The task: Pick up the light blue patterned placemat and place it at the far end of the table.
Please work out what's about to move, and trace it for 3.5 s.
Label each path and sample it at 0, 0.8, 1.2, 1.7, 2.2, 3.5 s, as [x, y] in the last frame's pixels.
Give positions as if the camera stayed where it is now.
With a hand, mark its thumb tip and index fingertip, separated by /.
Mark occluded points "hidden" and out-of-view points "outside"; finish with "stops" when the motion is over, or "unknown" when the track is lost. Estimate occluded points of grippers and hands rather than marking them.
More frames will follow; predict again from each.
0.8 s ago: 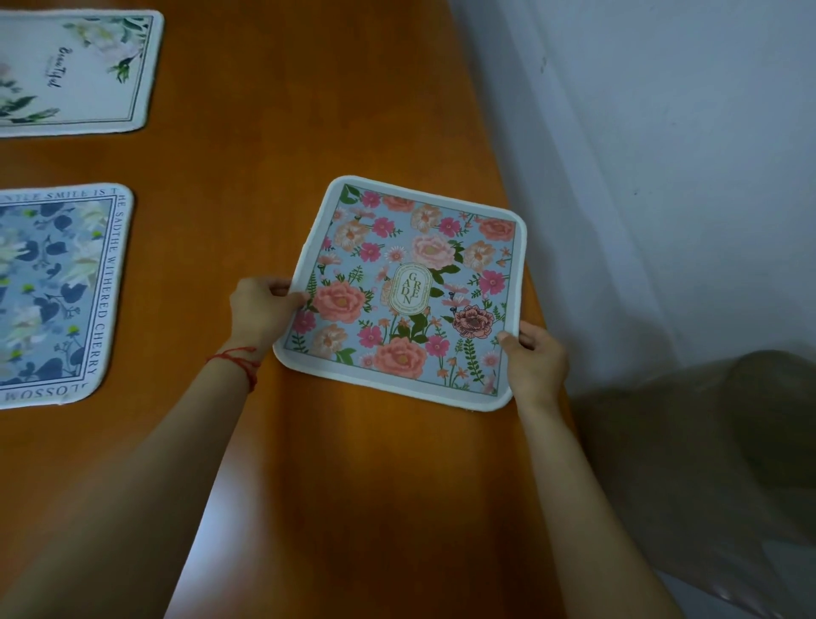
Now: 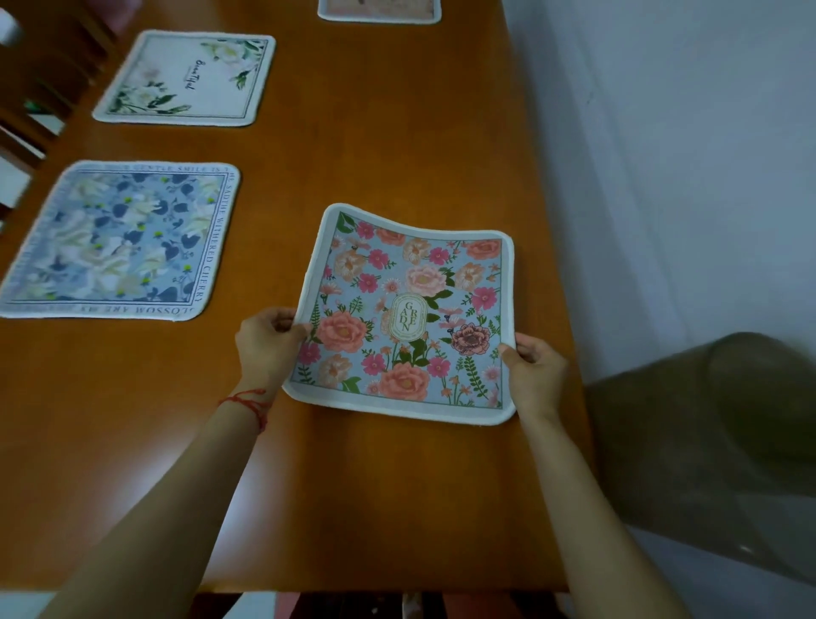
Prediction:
light blue placemat with pink flowers: [407, 318] [365, 402] [374, 416] stops
left hand: [307, 322]/[299, 316] [251, 422]/[246, 417] [265, 435]/[262, 432] [265, 436]/[263, 419] [259, 434]/[257, 418] [253, 435]/[249, 419]
right hand: [503, 346]/[505, 335] [478, 427]/[482, 410] [486, 447]/[492, 432] [493, 446]/[499, 430] [491, 439]/[494, 422] [488, 443]/[488, 424]

